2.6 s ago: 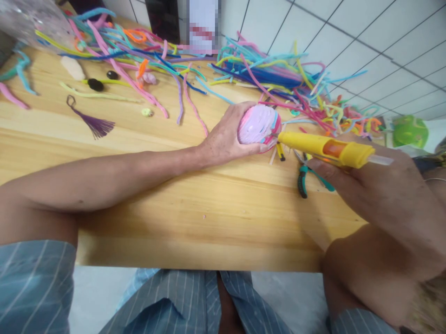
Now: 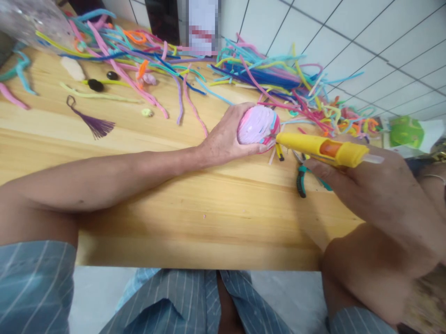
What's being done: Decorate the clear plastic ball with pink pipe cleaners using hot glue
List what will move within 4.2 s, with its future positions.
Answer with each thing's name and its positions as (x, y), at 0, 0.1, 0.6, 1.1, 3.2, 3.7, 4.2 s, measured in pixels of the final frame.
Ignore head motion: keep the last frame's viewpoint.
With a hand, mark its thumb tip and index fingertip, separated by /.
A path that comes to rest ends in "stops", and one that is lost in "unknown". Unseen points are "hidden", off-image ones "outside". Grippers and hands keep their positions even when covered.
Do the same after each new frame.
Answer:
yellow hot glue gun: (323, 149) (326, 149) (321, 150) (319, 152) (366, 175) (369, 179) (372, 183)
right hand: (311, 157)/(310, 155) (312, 157)/(311, 158) (313, 160)/(307, 149) (311, 159)/(310, 161) (354, 177)/(360, 184) unknown

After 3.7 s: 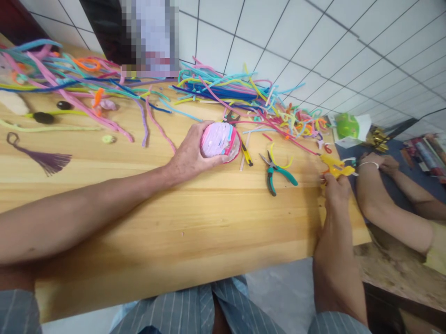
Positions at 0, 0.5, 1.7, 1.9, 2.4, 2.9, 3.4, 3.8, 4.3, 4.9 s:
long dark pink pipe cleaner: (286, 135) (286, 135) (226, 116) (221, 112) (230, 116) (232, 112) (228, 111) stops

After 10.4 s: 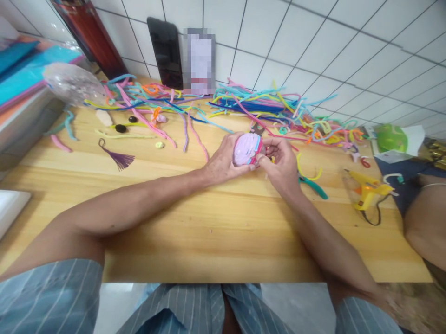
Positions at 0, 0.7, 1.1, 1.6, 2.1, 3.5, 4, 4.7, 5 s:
left hand: (256, 171)/(247, 133) (246, 154)/(240, 133) (250, 157)/(245, 131) (252, 155)/(245, 134) (251, 151)/(245, 136) (249, 153)/(245, 136) (248, 151)/(247, 137) stops
right hand: (257, 155)/(261, 143) (256, 152)/(263, 133) (254, 158)/(260, 133) (251, 160)/(257, 132) (253, 163)/(256, 131) (253, 164)/(254, 132) (254, 165)/(255, 132) (255, 168)/(256, 134) (253, 170)/(255, 133)

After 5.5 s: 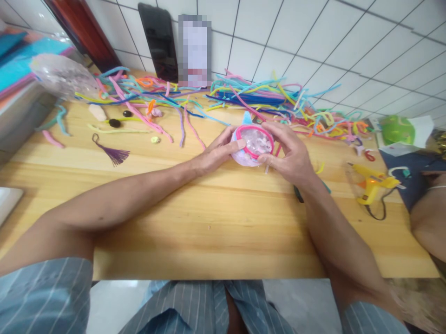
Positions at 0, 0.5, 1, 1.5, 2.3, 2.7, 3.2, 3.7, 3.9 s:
left hand: (246, 142)/(249, 133) (245, 143)/(248, 131) (245, 145)/(248, 131) (245, 144)/(248, 132) (246, 143)/(248, 135) (249, 148)/(248, 135) (249, 149)/(248, 134) (252, 149)/(244, 134) (254, 154)/(240, 135)
right hand: (253, 164)/(255, 125) (254, 163)/(256, 126) (254, 163)/(256, 126) (254, 163)/(256, 127) (252, 163)/(255, 128) (253, 163)/(254, 130) (252, 163)/(253, 129) (258, 157)/(262, 137) (266, 152)/(265, 151)

